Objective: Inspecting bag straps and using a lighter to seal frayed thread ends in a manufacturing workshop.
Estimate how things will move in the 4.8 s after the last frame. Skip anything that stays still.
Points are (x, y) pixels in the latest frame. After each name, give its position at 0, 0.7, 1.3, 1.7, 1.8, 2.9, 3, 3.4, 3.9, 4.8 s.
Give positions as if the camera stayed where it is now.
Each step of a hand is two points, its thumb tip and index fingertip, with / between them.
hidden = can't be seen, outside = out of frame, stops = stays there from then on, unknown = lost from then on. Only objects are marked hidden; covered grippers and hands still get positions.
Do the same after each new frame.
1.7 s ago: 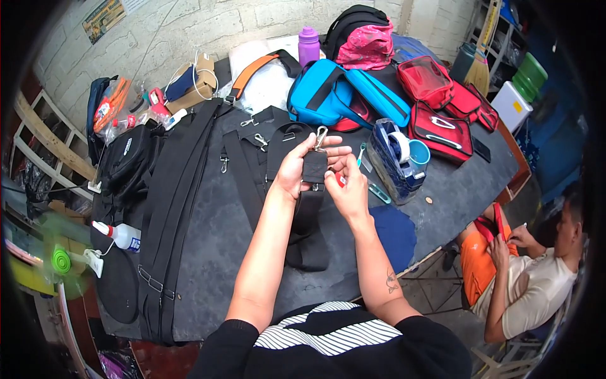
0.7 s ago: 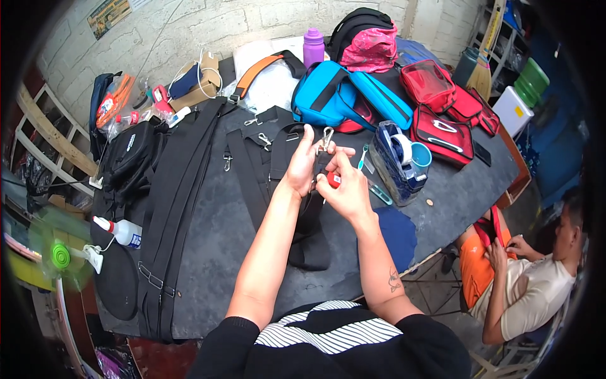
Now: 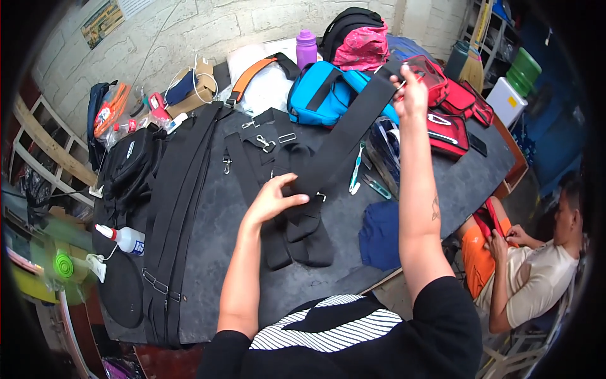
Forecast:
black webbing strap with metal hooks and slider: (331, 156) (286, 162) (284, 143) (323, 103) (330, 102) (328, 116) (325, 122) (301, 142) (307, 142) (313, 120)
red lighter: hidden hidden (301, 143) (392, 45) (400, 50) (358, 54) (360, 73) (346, 111) (325, 165) (326, 153)
left hand: (306, 200)/(301, 182) (252, 209)/(248, 190) (273, 110)/(263, 88) (295, 161)/(302, 165) (283, 158)/(297, 167) (339, 134)/(335, 130) (323, 126)/(346, 136) (277, 123)/(313, 126) (301, 129)/(315, 127) (306, 107)/(312, 102)
right hand: (403, 65)/(402, 69) (373, 86)/(377, 87) (275, 155)/(275, 138) (366, 36)/(373, 38) (375, 41)/(382, 43) (336, 49)/(347, 48) (344, 68)/(345, 72) (317, 153)/(323, 155) (314, 158)/(325, 156) (318, 144)/(329, 144)

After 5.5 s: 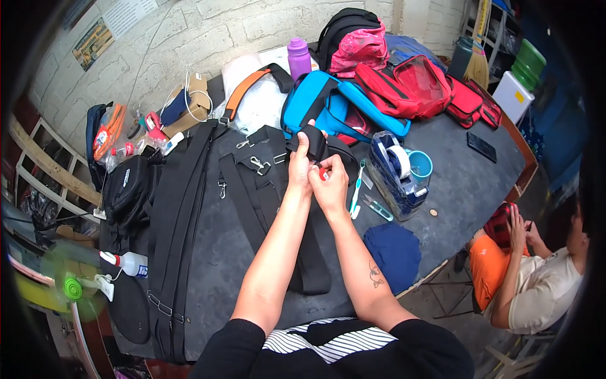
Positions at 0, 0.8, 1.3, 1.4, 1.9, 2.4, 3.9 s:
black webbing strap with metal hooks and slider: (315, 143) (300, 156) (297, 158) (297, 158) (299, 167) (293, 174) (307, 147)
red lighter: (324, 174) (310, 187) (308, 188) (310, 190) (314, 188) (319, 186) (330, 166)
left hand: (298, 133)/(311, 123) (279, 145)/(296, 133) (277, 147)/(294, 135) (277, 148)/(294, 135) (284, 144)/(308, 145) (288, 152)/(307, 153) (302, 121)/(318, 129)
right hand: (314, 168)/(325, 168) (301, 182)/(310, 181) (298, 185)/(309, 183) (294, 185)/(309, 182) (312, 176)/(319, 175) (309, 183)/(319, 178) (315, 158)/(326, 157)

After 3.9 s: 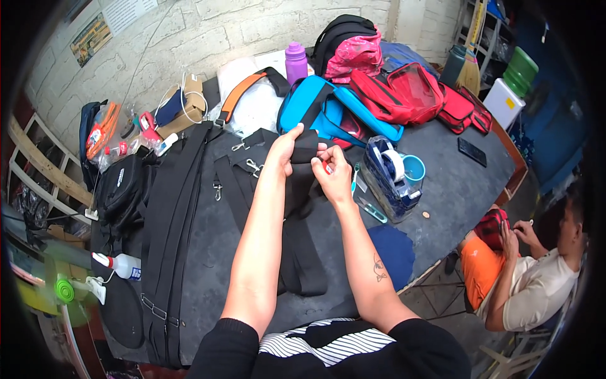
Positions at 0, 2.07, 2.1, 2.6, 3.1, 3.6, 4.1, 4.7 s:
black webbing strap with metal hooks and slider: (305, 149) (302, 158) (299, 156) (304, 160) (280, 171) stops
red lighter: (328, 168) (308, 196) (307, 198) (301, 196) (305, 198) (303, 194) (306, 193) (298, 206)
left hand: (301, 123)/(316, 132) (287, 150)/(295, 162) (282, 146)/(292, 157) (297, 165)/(303, 168) (258, 156)/(287, 151) (265, 156)/(292, 150) (266, 156)/(293, 149) (258, 156)/(291, 146)
right hand: (314, 159)/(324, 159) (298, 196)/(300, 181) (297, 199)/(300, 185) (288, 194)/(294, 171) (295, 194)/(304, 189) (296, 191)/(309, 180) (298, 191)/(312, 180) (289, 205)/(302, 191)

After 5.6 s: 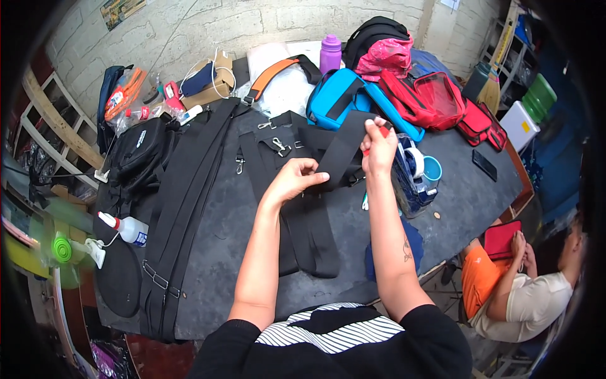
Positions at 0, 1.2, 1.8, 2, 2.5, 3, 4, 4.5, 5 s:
black webbing strap with metal hooks and slider: (341, 152) (348, 140) (321, 145) (321, 145) (321, 145) (315, 142) (318, 142) (315, 150) (313, 150)
red lighter: (367, 152) (373, 131) (356, 152) (350, 159) (335, 176) (335, 185) (338, 175) (341, 180) (336, 178)
left hand: (327, 185)/(322, 177) (336, 172)/(333, 172) (299, 135)/(320, 126) (294, 133)/(316, 124) (300, 136)/(321, 126) (301, 136)/(309, 124) (304, 137)/(301, 119) (306, 135)/(309, 119) (304, 138)/(310, 121)
right hand: (368, 120)/(375, 120) (371, 100)/(379, 97) (338, 164)/(347, 166) (340, 168)/(350, 169) (328, 172)/(342, 167) (322, 184)/(331, 182) (331, 170)/(347, 164) (332, 175)/(346, 167) (329, 175)/(344, 166)

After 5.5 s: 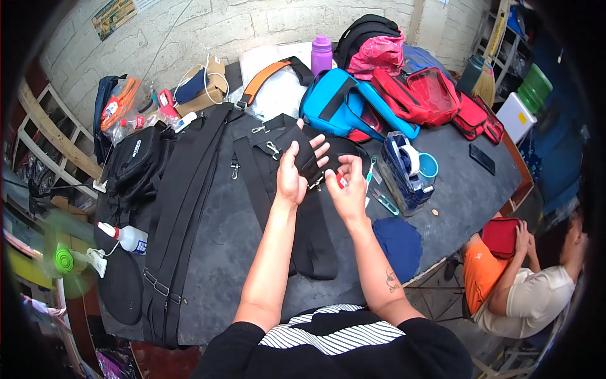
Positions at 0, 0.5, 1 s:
black webbing strap with metal hooks and slider: (304, 153) (309, 151) (326, 154)
red lighter: (341, 181) (321, 183) (332, 179)
left hand: (293, 141)/(300, 124) (300, 141)/(307, 124) (311, 148)/(312, 154)
right hand: (328, 175)/(340, 162) (314, 179)/(327, 166) (331, 182)/(331, 172)

